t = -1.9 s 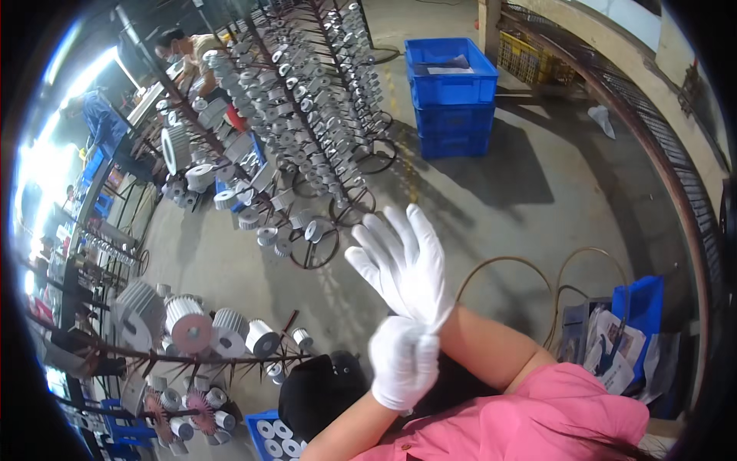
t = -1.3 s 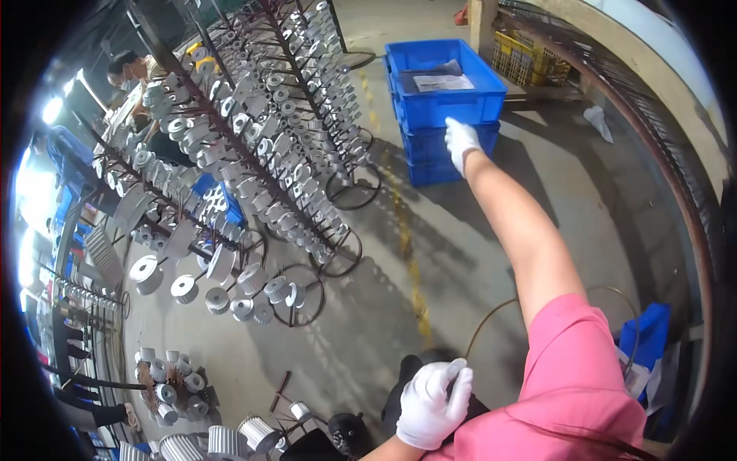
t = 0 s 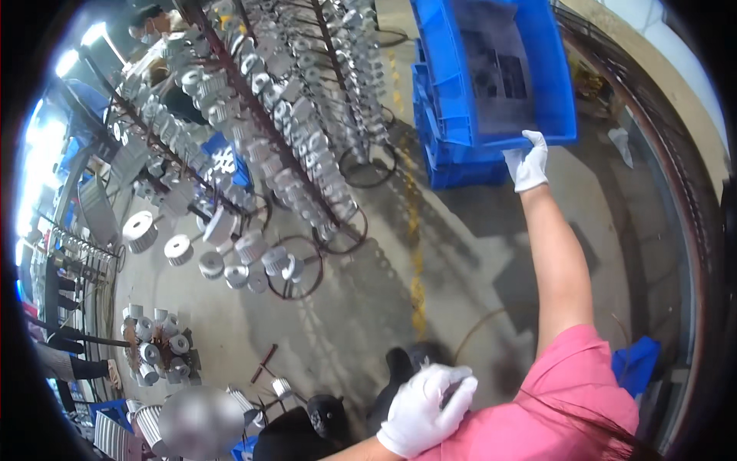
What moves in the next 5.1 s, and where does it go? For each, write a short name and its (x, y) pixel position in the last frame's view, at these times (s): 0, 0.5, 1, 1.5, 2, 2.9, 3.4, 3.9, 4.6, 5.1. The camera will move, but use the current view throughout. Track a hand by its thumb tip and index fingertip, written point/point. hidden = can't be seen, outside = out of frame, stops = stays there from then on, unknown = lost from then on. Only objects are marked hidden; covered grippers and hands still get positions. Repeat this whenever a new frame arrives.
blue plastic crate: (495, 69) (455, 264) (373, 305) (379, 309) (387, 299) (384, 304) (388, 292) stops
large newspaper sheet with colour photo: (587, 416) (587, 416) (587, 416) (587, 416) (587, 416) (587, 416) (591, 399) (634, 406) outside outside
left hand: (471, 387)/(465, 375) (503, 445)/(497, 439) (418, 426)/(414, 420) (382, 413)/(375, 392) (306, 418)/(302, 399) (259, 390)/(255, 366) (308, 374)/(309, 356) (326, 371)/(327, 357) outside/(334, 428) outside
right hand: (526, 128)/(523, 125) (535, 315)/(536, 308) (440, 320)/(435, 313) (464, 364)/(466, 368) (420, 375)/(413, 361) (456, 384)/(462, 363) (590, 431)/(600, 429) (673, 416)/(674, 415) outside outside

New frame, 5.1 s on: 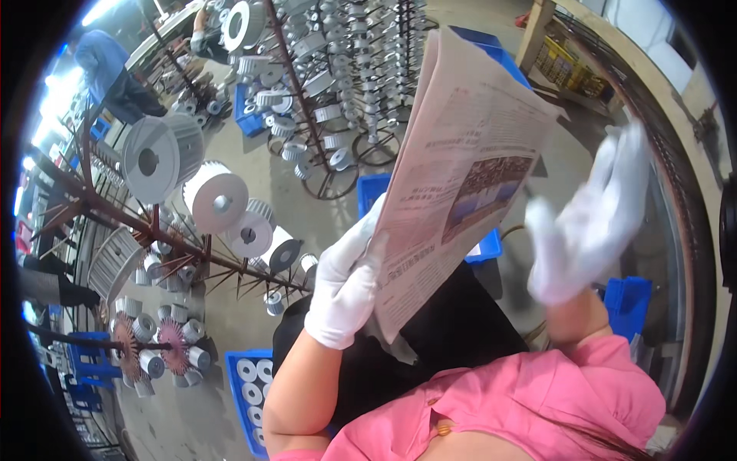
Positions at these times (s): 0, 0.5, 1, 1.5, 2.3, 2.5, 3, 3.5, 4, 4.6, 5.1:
large newspaper sheet with colour photo: (455, 184) (469, 197) (468, 193) (474, 215) (466, 207) (455, 233) (491, 269) (458, 272) (488, 258) (462, 262) (465, 273)
folded newspaper sheet with blue print: hidden hidden hidden hidden hidden hidden (404, 282) (316, 241) (271, 244) (291, 223) (387, 175)
left hand: (385, 243)/(390, 202) (368, 256)/(376, 221) (365, 260)/(374, 226) (366, 264)/(375, 230) (368, 258)/(367, 214) (375, 254)/(341, 190) (414, 303)/(395, 232) (344, 193)/(343, 214) (362, 207)/(358, 186) (419, 209)/(383, 180) (385, 204)/(394, 192)
right hand: (512, 211)/(573, 129) (486, 173)/(550, 88) (485, 183)/(550, 112) (478, 197)/(549, 91) (497, 188)/(545, 152) (490, 197)/(505, 193) (621, 50)/(622, 37) (687, 227)/(687, 219) (503, 187)/(480, 138) (391, 181)/(388, 188) (421, 142)/(417, 150)

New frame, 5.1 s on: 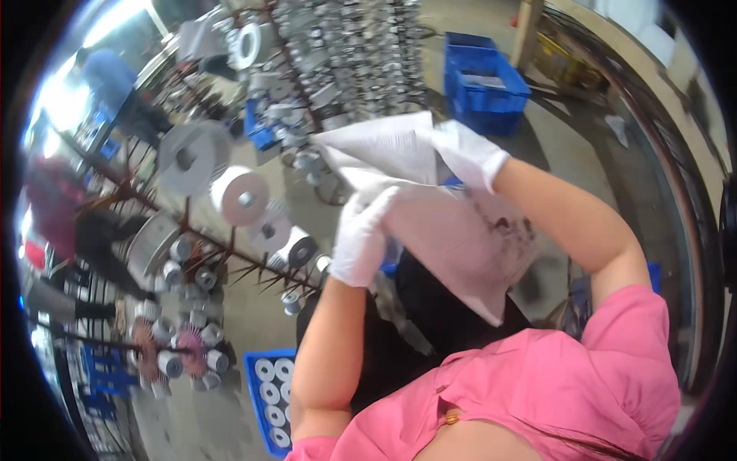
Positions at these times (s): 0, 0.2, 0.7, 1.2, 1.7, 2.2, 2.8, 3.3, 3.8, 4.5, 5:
large newspaper sheet with colour photo: (461, 242) (463, 240) (511, 266) (498, 303) (451, 306) (459, 293) (461, 290) (465, 296) (480, 264) (466, 227) (451, 197)
folded newspaper sheet with blue print: (380, 148) (461, 126) (635, 270) (605, 295) (622, 298) (633, 313) (631, 328) (636, 312) (642, 288) hidden hidden
left hand: (389, 192)/(397, 182) (356, 192)/(364, 177) (320, 184)/(339, 180) (347, 192)/(356, 181) (303, 190)/(313, 185) (327, 189)/(330, 188) (339, 202)/(339, 195) (344, 206)/(337, 197) (341, 221)/(332, 194) (328, 202)/(341, 194) (346, 190)/(352, 197)
right hand: (418, 138)/(416, 147) (503, 102)/(489, 104) (656, 294)/(646, 282) (659, 312)/(652, 306) (644, 346)/(652, 355) (667, 333)/(664, 341) (608, 339)/(611, 349) (642, 330)/(658, 339) (556, 246)/(548, 221) (581, 124)/(571, 114) (542, 205)/(535, 169)

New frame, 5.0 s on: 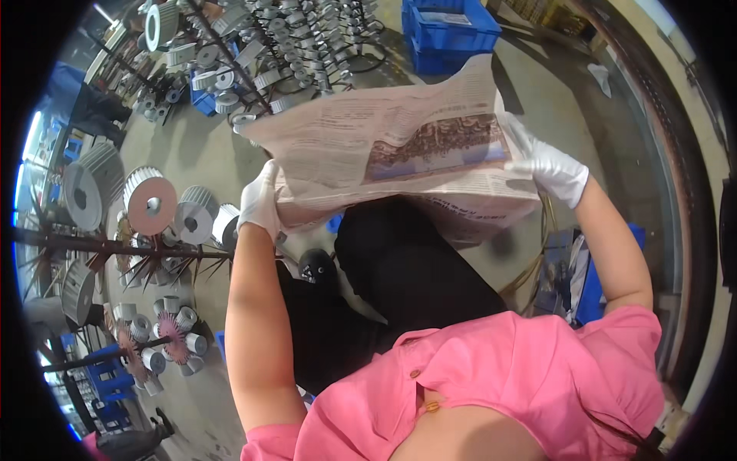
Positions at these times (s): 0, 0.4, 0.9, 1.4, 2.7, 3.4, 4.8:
large newspaper sheet with colour photo: (391, 156) (391, 157) (420, 176) (404, 176) (383, 171) (384, 181) (383, 179)
left hand: (273, 159)/(285, 163) (269, 167)/(283, 177) (312, 167)/(295, 151) (332, 169)/(299, 151) (358, 222)/(357, 224) (354, 223)/(353, 226) (353, 215)/(345, 188)
right hand: (506, 165)/(499, 117) (514, 203)/(504, 158) (527, 148)/(520, 125) (491, 135)/(485, 130) (446, 195)/(447, 195) (448, 211)/(447, 210) (414, 210)/(400, 188)

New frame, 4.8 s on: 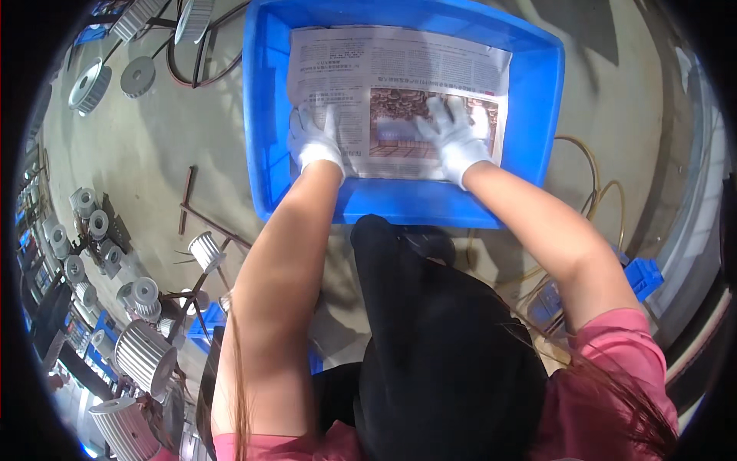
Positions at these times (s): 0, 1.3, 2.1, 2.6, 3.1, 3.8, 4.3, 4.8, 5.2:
large newspaper sheet with colour photo: (396, 104) (395, 114) (303, 223) stops
left hand: (336, 151)/(323, 104) (356, 61)/(305, 35) (375, 204)/(355, 200) (281, 431)/(255, 405) outside outside unknown
right hand: (437, 155)/(422, 114) (452, 70)/(482, 54) (416, 215)/(423, 191) (390, 184)/(392, 177) unknown

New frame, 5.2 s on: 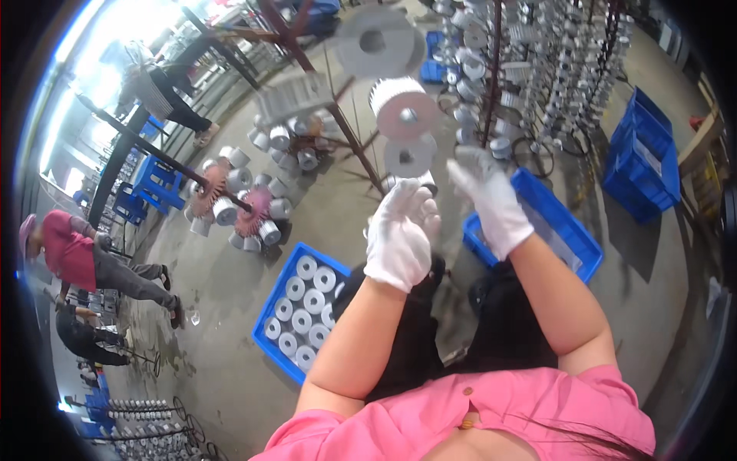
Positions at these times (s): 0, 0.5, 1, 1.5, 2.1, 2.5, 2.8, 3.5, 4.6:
silver toothed pulley: (419, 181) (419, 181) (419, 181) (420, 183) (420, 181) (417, 186) (417, 189) (420, 192) (428, 205)
left hand: (403, 188)/(414, 185) (410, 221)/(421, 219) (401, 197)/(414, 185) (416, 200)/(427, 187) (422, 193)/(420, 186) (412, 199)/(422, 187) (417, 200)/(418, 190) (413, 196)/(420, 190) (419, 232)/(414, 230)
right hand: (450, 165)/(455, 155) (444, 195)/(457, 167) (435, 202)/(442, 165) (434, 198)/(431, 181) (435, 193)/(436, 182) (434, 201)/(426, 180) (431, 201)/(429, 182) (429, 201)/(427, 178) (432, 204)/(438, 189)

